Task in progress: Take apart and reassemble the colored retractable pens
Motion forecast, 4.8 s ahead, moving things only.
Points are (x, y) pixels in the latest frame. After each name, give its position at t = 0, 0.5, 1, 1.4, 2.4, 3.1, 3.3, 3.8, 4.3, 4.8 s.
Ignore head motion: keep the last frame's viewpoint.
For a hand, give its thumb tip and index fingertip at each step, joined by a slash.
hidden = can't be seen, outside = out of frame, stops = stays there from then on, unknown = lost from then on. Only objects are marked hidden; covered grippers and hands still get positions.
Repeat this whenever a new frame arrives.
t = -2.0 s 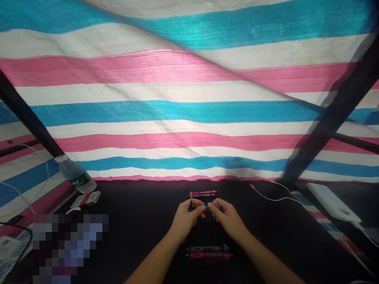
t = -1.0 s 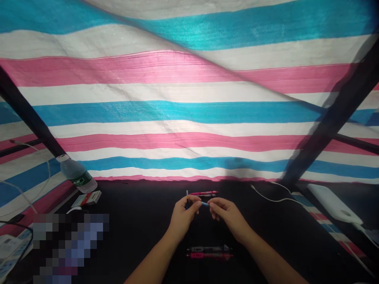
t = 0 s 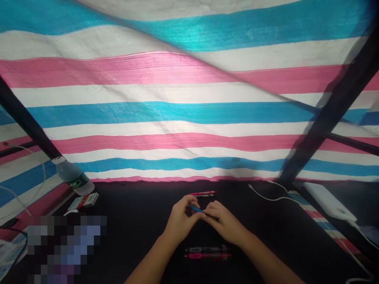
blue retractable pen: (198, 210) (198, 208) (187, 202) (188, 204) (188, 201) (188, 201) (189, 203) (189, 206) (189, 206) (192, 207)
left hand: (203, 215)/(199, 203) (200, 209)/(198, 204) (195, 199)/(195, 196) (198, 201)/(200, 202) (195, 197)/(197, 199) (195, 197)/(197, 200) (197, 199)/(200, 201) (181, 189)/(195, 192) (181, 189)/(193, 193) (196, 198)/(202, 203)
right hand: (202, 215)/(201, 222) (200, 219)/(202, 228) (202, 218)/(207, 229) (202, 223)/(210, 233) (201, 226)/(209, 235) (202, 224)/(210, 233) (201, 223)/(210, 232) (201, 225)/(212, 233) (201, 228)/(213, 234) (201, 220)/(212, 229)

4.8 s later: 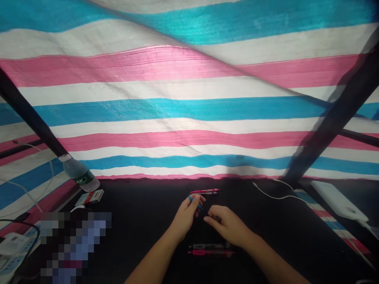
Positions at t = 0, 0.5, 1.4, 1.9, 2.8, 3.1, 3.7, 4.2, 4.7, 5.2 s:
blue retractable pen: (195, 204) (197, 201) (199, 203) (200, 205) (206, 204) (203, 200) (203, 201) stops
left hand: (200, 195)/(205, 200) (205, 202)/(205, 202) (209, 206)/(208, 205) (211, 210)/(209, 207) (202, 199)/(201, 196) (204, 201)/(202, 196) stops
right hand: (205, 218)/(215, 226) (210, 206)/(209, 205) (212, 208)/(208, 201) (212, 211)/(208, 201) (209, 206)/(210, 208) (210, 203)/(208, 206) (211, 202)/(211, 211) (213, 200)/(210, 213) (208, 206)/(209, 207) (210, 204)/(211, 210)

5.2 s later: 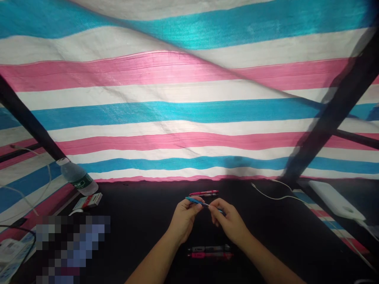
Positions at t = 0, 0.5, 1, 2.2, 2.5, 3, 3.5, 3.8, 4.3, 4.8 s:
blue retractable pen: (204, 204) (204, 205) (204, 206) (230, 203) (231, 203) (231, 203) (229, 204) (216, 210) (208, 233) (209, 241)
left hand: (203, 206)/(201, 200) (203, 206)/(202, 201) (203, 206)/(202, 201) (192, 207)/(194, 196) (194, 208)/(195, 198) (194, 209)/(195, 199) (200, 204)/(203, 201) (210, 222)/(211, 218) (200, 237)/(203, 234) (201, 239)/(205, 240)
right hand: (209, 206)/(210, 212) (207, 208)/(210, 223) (205, 212)/(206, 214) (248, 184)/(247, 198) (245, 188)/(250, 202) (247, 187)/(251, 202) (250, 186)/(246, 203) (224, 194)/(222, 203) (217, 238)/(213, 237) (218, 241)/(216, 243)

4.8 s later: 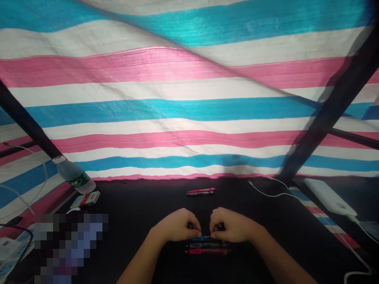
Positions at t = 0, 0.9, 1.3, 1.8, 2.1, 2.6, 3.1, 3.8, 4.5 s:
black and clear retractable pen: (200, 193) (200, 198) (201, 206) (200, 207) (201, 207) (199, 207) (201, 207) stops
left hand: (198, 236)/(203, 236) (202, 223)/(202, 226) (193, 206)/(197, 202) (198, 207)/(201, 203) (199, 207)/(203, 205) (196, 203)/(198, 210) (201, 213)/(201, 204) (203, 213)/(203, 206) (202, 211)/(203, 207)
right hand: (215, 237)/(213, 239) (212, 203)/(211, 201) (210, 200)/(211, 203) (207, 206)/(206, 212) (208, 205)/(210, 215) (208, 209)/(204, 208) (208, 210)/(205, 208) (207, 209)/(206, 209) (207, 207)/(207, 208)

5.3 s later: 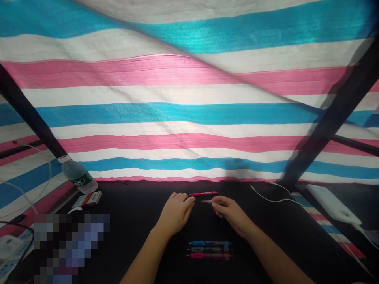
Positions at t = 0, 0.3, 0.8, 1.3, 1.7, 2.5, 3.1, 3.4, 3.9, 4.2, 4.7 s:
black and clear retractable pen: (204, 202) (214, 201) (213, 205) (213, 204) (208, 206) (211, 203) (213, 203) (213, 204) (208, 205) (213, 202) (202, 207)
left hand: (192, 203)/(195, 202) (195, 196)/(197, 203) (204, 202)/(208, 205) (204, 205)/(205, 206) (205, 204)/(205, 205) (202, 200)/(201, 203) (203, 200)/(201, 204) (204, 201)/(201, 203) (207, 205)/(205, 206) (205, 202)/(204, 204) (205, 204)/(203, 202)
right hand: (212, 204)/(211, 203) (216, 200)/(212, 199) (211, 205)/(211, 206) (215, 201)/(214, 202) (209, 207)/(208, 206) (211, 201)/(211, 205) (210, 203)/(209, 206) (211, 203)/(210, 207) (212, 202)/(208, 206) (228, 191)/(219, 199) (207, 212)/(204, 211)

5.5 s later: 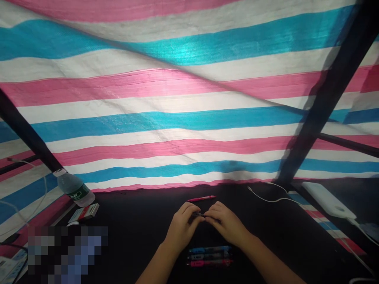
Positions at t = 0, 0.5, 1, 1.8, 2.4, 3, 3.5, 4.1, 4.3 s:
black and clear retractable pen: (200, 214) (198, 212) (184, 207) (184, 207) (188, 208) stops
left hand: (203, 217)/(203, 213) (203, 213)/(202, 210) (187, 199)/(189, 201) (189, 199)/(191, 199) (194, 201)/(196, 204) (199, 206)/(200, 207) (179, 195)/(193, 203) (184, 196)/(192, 204) (190, 199)/(195, 207)
right hand: (206, 218)/(202, 220) (202, 224)/(201, 229) (205, 221)/(207, 228) (204, 225)/(206, 233) (204, 227)/(210, 235) (204, 225)/(212, 232) (204, 230)/(209, 237) (207, 230)/(212, 235) (207, 227)/(210, 232)

